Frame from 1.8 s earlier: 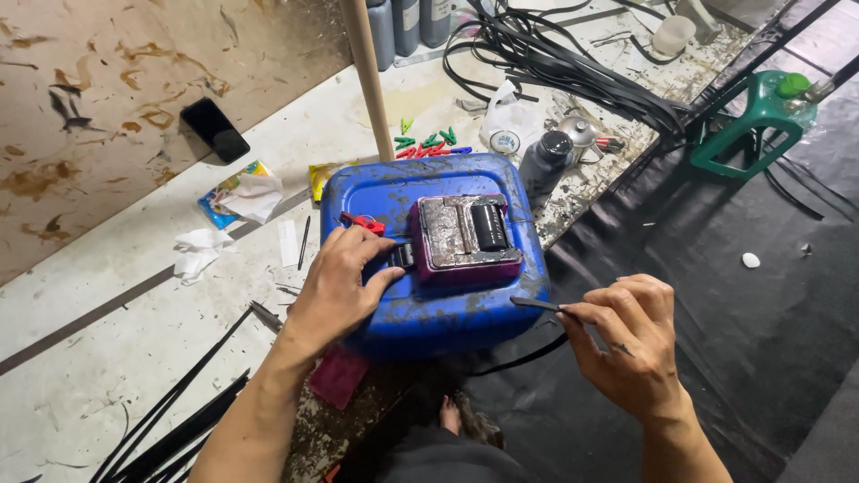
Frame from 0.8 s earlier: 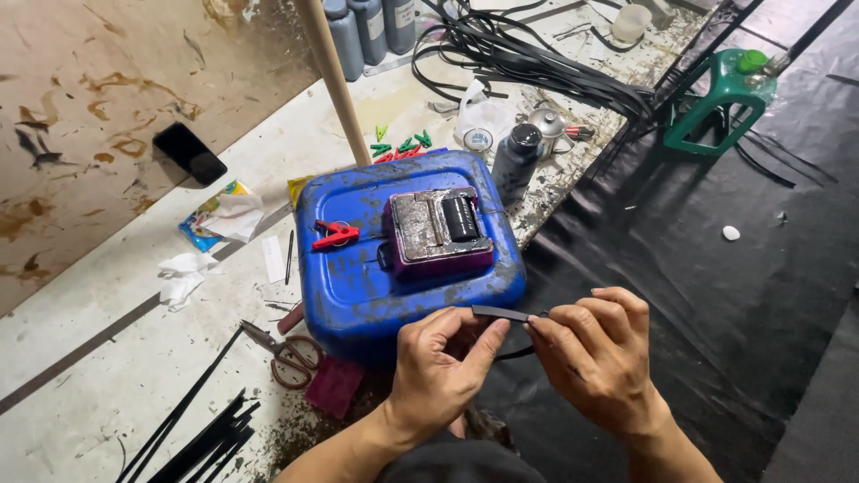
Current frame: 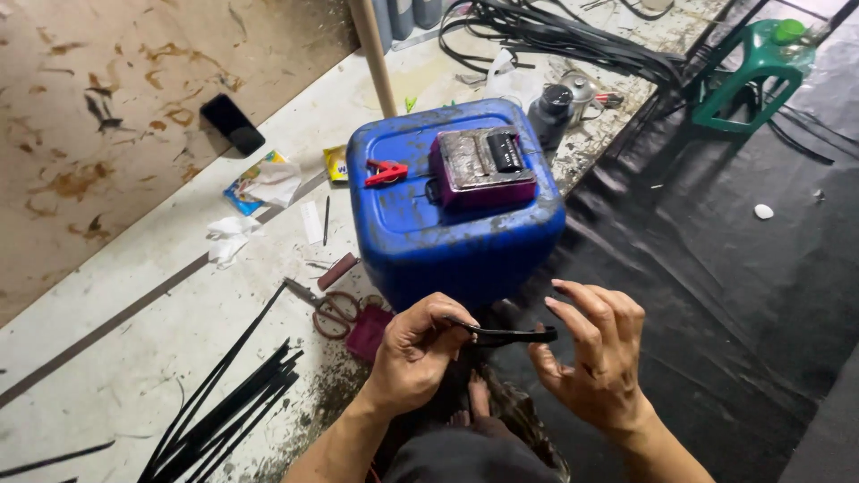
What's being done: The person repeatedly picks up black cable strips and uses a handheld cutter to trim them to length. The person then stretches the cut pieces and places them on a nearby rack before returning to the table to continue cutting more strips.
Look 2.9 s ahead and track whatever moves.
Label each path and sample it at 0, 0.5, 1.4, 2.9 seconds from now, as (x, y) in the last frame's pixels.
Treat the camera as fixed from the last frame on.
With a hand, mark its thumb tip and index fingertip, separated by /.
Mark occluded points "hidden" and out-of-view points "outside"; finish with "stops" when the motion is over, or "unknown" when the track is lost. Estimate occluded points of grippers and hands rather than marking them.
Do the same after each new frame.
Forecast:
long flat black strip: (534, 335) (536, 370) (675, 410) outside
left hand: (465, 326)/(473, 330) (444, 364)/(448, 369) (579, 419)/(593, 417) outside
right hand: (537, 329)/(553, 304) (555, 357)/(574, 351) (680, 402)/(729, 398) outside

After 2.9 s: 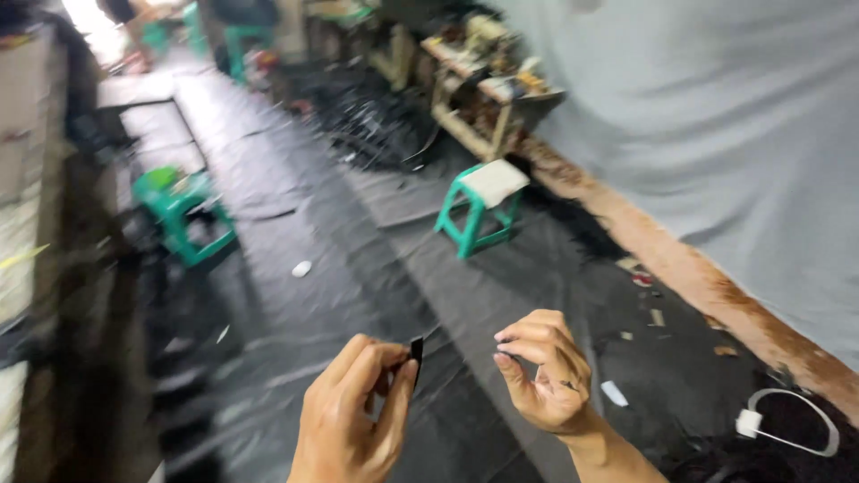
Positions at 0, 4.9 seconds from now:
long flat black strip: (416, 354) outside

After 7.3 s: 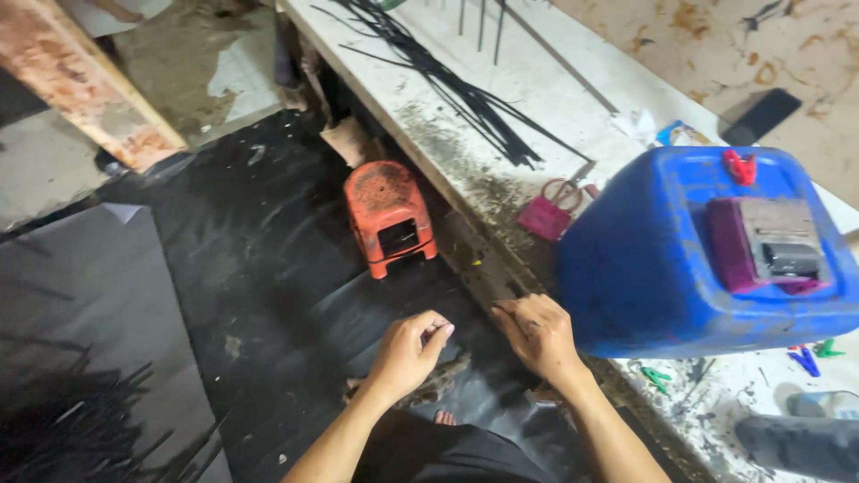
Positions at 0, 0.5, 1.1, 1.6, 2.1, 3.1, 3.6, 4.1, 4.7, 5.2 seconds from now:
long flat black strip: hidden hidden hidden hidden (449, 38) (539, 97) (552, 109) (571, 121) (601, 135) (627, 138)
left hand: (449, 329)/(445, 336) (497, 241)/(499, 240) (475, 143)/(477, 144) (478, 137)/(476, 142) (506, 89)/(513, 81) (522, 78)/(531, 71) (538, 83)/(549, 82) (560, 109)/(569, 101) (598, 111)/(598, 109) (621, 125)/(626, 118)
right hand: (494, 311)/(500, 311) (516, 246)/(518, 248) (519, 138)/(525, 132) (531, 142)/(537, 143) (518, 103)/(521, 102) (565, 137)/(571, 132) (581, 158)/(588, 153) (603, 172)/(607, 181) (625, 197)/(630, 201) (641, 178)/(643, 174)

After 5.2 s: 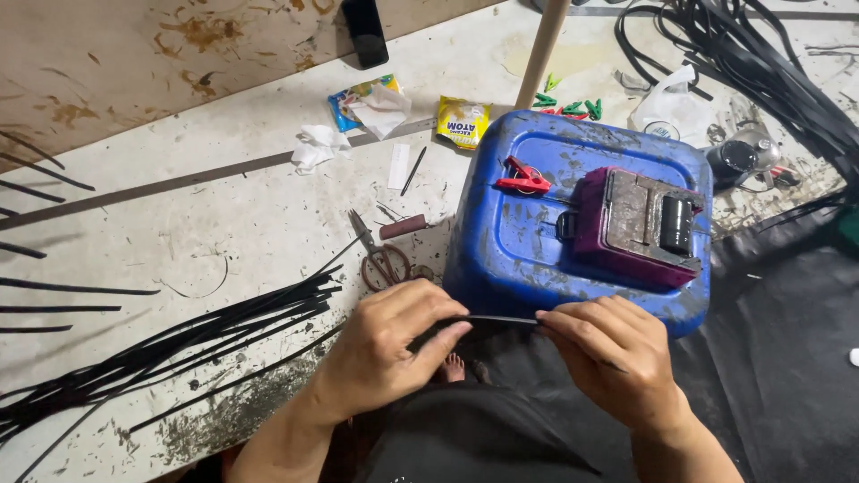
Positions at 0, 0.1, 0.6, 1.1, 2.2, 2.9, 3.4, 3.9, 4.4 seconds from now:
long flat black strip: (483, 318) (482, 317) (481, 315) (477, 320) (452, 307) (450, 310) (454, 308) (533, 268) (570, 234)
left hand: (470, 326)/(462, 318) (452, 320)/(450, 311) (429, 311)/(446, 306) (427, 314)/(445, 310) (414, 308)/(414, 298) (388, 306)/(391, 306) (388, 305)/(380, 294) (518, 281)/(521, 266) (497, 237)/(510, 231)
right hand: (543, 322)/(543, 321) (550, 321)/(550, 322) (544, 325)/(538, 319) (522, 330)/(524, 324) (499, 320)/(506, 312) (523, 318)/(516, 320) (544, 333)/(541, 324) (547, 272)/(551, 276) (662, 233)/(659, 232)

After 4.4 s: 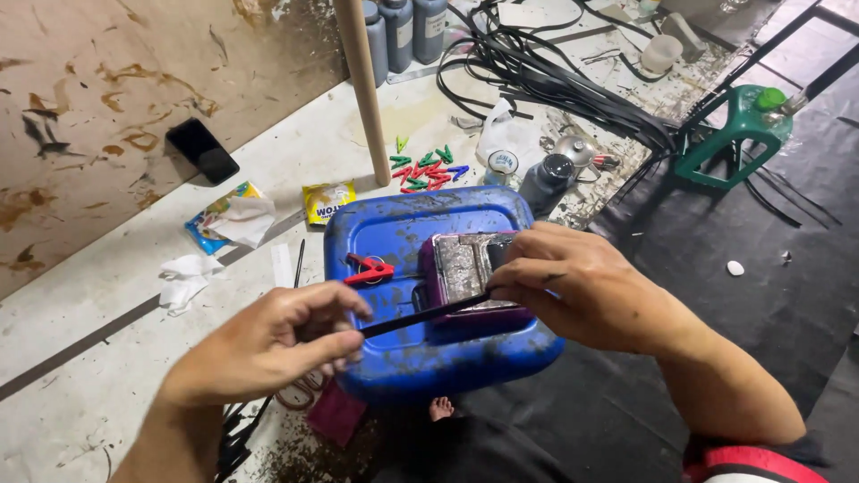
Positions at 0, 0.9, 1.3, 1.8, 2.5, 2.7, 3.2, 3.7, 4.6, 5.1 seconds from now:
long flat black strip: (423, 317) (474, 271) (478, 272) (499, 266) (511, 268) (502, 270) (503, 269) (505, 269) stops
left hand: (359, 344)/(374, 328) (448, 278)/(457, 276) (453, 277)/(459, 280) (485, 276)/(483, 282) (481, 282)/(478, 288) (482, 278)/(483, 285) stops
right hand: (493, 291)/(493, 289) (514, 266)/(504, 270) (515, 268)/(507, 275) (524, 259)/(511, 272) (561, 262)/(554, 275) (534, 268)/(517, 276) (534, 266)/(516, 274) (540, 266)/(523, 275) (535, 267)/(523, 275) (549, 265)/(538, 272)

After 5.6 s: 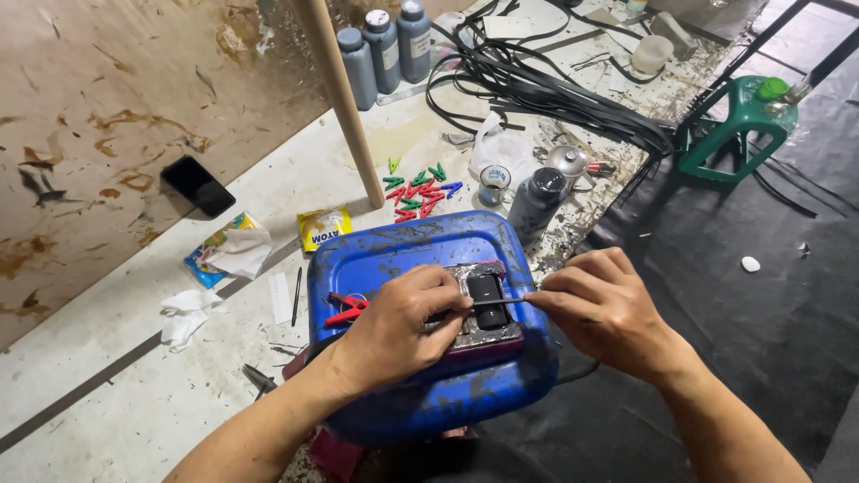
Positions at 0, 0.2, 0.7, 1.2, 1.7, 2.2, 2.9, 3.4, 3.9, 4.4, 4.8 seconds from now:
right hand: (539, 296)/(530, 302) (518, 300)/(504, 306) (509, 301)/(498, 308) (516, 299)/(506, 307) (531, 296)/(521, 301) (538, 295)/(530, 302) (507, 300)/(493, 306) (514, 303)/(502, 307) (535, 300)/(520, 303) (544, 299)/(531, 308) (533, 297)/(521, 302)

